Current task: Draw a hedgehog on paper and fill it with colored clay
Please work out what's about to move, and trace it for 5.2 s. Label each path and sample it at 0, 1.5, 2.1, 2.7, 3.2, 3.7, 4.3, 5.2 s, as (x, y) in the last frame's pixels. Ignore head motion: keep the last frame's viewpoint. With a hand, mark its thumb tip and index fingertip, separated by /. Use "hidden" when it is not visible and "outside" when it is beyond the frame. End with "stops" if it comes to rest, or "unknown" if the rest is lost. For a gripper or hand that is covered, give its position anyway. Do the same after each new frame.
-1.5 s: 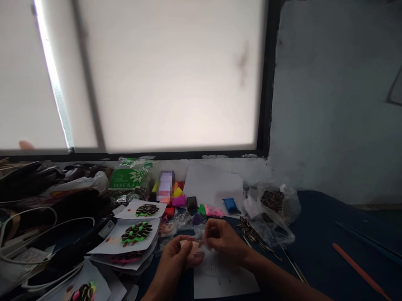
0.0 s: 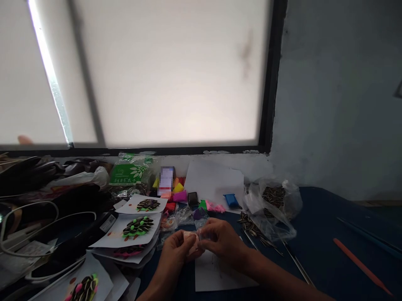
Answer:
peach clay in clear plastic wrapper: (192, 242) (192, 244) (190, 242) (185, 239) (188, 240) (192, 236) (190, 231) (182, 228)
left hand: (200, 232)/(195, 240) (203, 235)/(194, 241) (203, 232)/(195, 232) (198, 230)/(190, 236) (199, 231)/(194, 229) (202, 228)/(199, 235) (189, 223)/(188, 228) (204, 256)/(213, 247)
right hand: (200, 244)/(198, 248) (201, 239)/(199, 245) (201, 235)/(199, 243) (212, 221)/(213, 229) (201, 235)/(207, 240) (204, 224)/(211, 232) (207, 217)/(210, 224) (207, 231)/(206, 230)

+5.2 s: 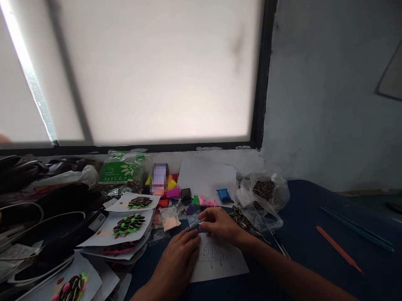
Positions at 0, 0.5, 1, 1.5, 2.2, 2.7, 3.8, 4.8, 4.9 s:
white paper with hedgehog outline: (217, 257) (215, 259) (214, 262) (210, 261) (208, 259) (208, 252) stops
small piece of peach clay: hidden (206, 235) (207, 239) (204, 252) (203, 258) stops
left hand: (196, 248)/(205, 239) (198, 250)/(205, 242) (188, 246)/(196, 246) (187, 242)/(195, 241) (192, 277)/(204, 242) (191, 275)/(205, 244) (204, 279)/(210, 243) stops
right hand: (199, 225)/(199, 224) (207, 235)/(203, 237) (209, 240)/(204, 242) (207, 254)/(200, 256) (206, 259)/(202, 262) (204, 261)/(199, 265) (212, 278)/(207, 269) (212, 264)/(206, 255) (212, 265)/(206, 256)

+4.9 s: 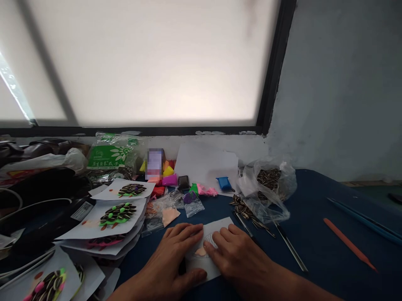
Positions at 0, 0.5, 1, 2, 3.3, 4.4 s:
white paper with hedgehog outline: (210, 249) (210, 249) (210, 249) (212, 254) (215, 258) (203, 241)
small piece of peach clay: (200, 252) (202, 251) (202, 251) (203, 259) (210, 268) (203, 254)
left hand: (201, 272)/(209, 234) (201, 272)/(207, 234) (202, 271)/(210, 233) (192, 240)/(201, 231) (186, 248)/(188, 253) (190, 251)/(203, 237)
right hand: (212, 258)/(205, 248) (216, 249)/(211, 249) (212, 270)/(204, 256) (233, 234)/(217, 217) (227, 227)/(218, 218) (215, 254)/(203, 257)

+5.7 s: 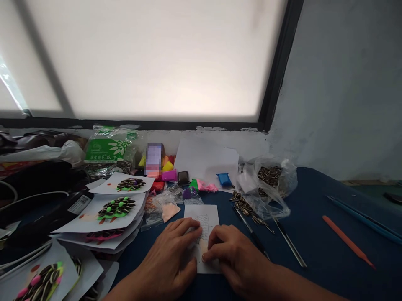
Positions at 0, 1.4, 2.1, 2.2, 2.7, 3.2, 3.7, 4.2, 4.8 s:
peach clay in clear plastic wrapper: (170, 211) (170, 211) (170, 211) (170, 211) (170, 211) (170, 211) (170, 211) (170, 211) (179, 201)
white paper with hedgehog outline: (203, 236) (203, 236) (203, 236) (203, 236) (203, 236) (203, 236) (205, 244) (204, 243) (195, 251)
small piece of peach clay: (204, 247) (203, 247) (203, 247) (203, 247) (203, 247) (204, 250) (205, 253) (205, 252) (183, 250)
left hand: (187, 262)/(207, 237) (188, 261)/(207, 237) (188, 261)/(207, 236) (188, 261)/(207, 238) (189, 260)/(207, 238) (192, 259)/(206, 238) (183, 241)/(198, 228) (186, 232)/(187, 228) (201, 218)/(199, 212)
right hand: (217, 258)/(203, 269) (210, 261)/(206, 267) (216, 274)/(208, 275) (219, 276)/(207, 274) (211, 261)/(200, 264) (202, 269)/(202, 272) (215, 243)/(210, 251) (221, 253)/(217, 259) (215, 257)/(215, 270)

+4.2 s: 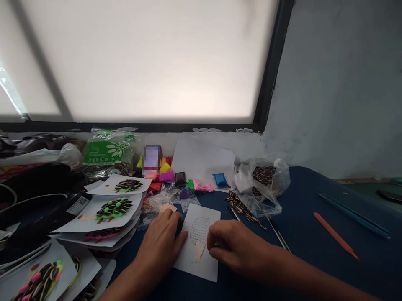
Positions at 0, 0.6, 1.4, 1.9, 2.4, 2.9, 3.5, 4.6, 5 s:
peach clay in clear plastic wrapper: (167, 208) (175, 201) (178, 203) stops
white paper with hedgehog outline: (199, 240) (190, 248) (202, 248) stops
small piece of peach clay: (199, 249) (179, 248) (191, 251) (190, 255) (190, 255) (189, 255) (195, 250) stops
left hand: (181, 230)/(183, 227) (197, 217)/(195, 211) (192, 223)/(206, 228) (189, 290)/(200, 226) (196, 289)/(199, 223) (198, 287)/(200, 223) stops
right hand: (213, 249)/(210, 255) (208, 253)/(209, 266) (211, 266)/(199, 265) (205, 261)/(192, 265) (205, 272)/(190, 267) (202, 265)/(190, 272) (200, 271)/(187, 275) (203, 281)/(185, 267) (204, 276)/(187, 271)

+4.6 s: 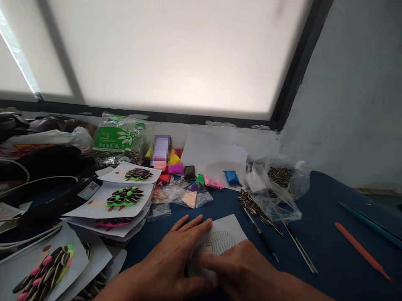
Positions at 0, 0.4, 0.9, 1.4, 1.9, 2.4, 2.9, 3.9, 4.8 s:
right hand: (215, 283)/(195, 266) (216, 278)/(198, 270) (215, 284)/(208, 289) (215, 282)/(198, 274) (211, 284)/(195, 267) (216, 271)/(201, 261) (219, 276)/(202, 265) (215, 279)/(201, 264) (211, 300)/(205, 274)

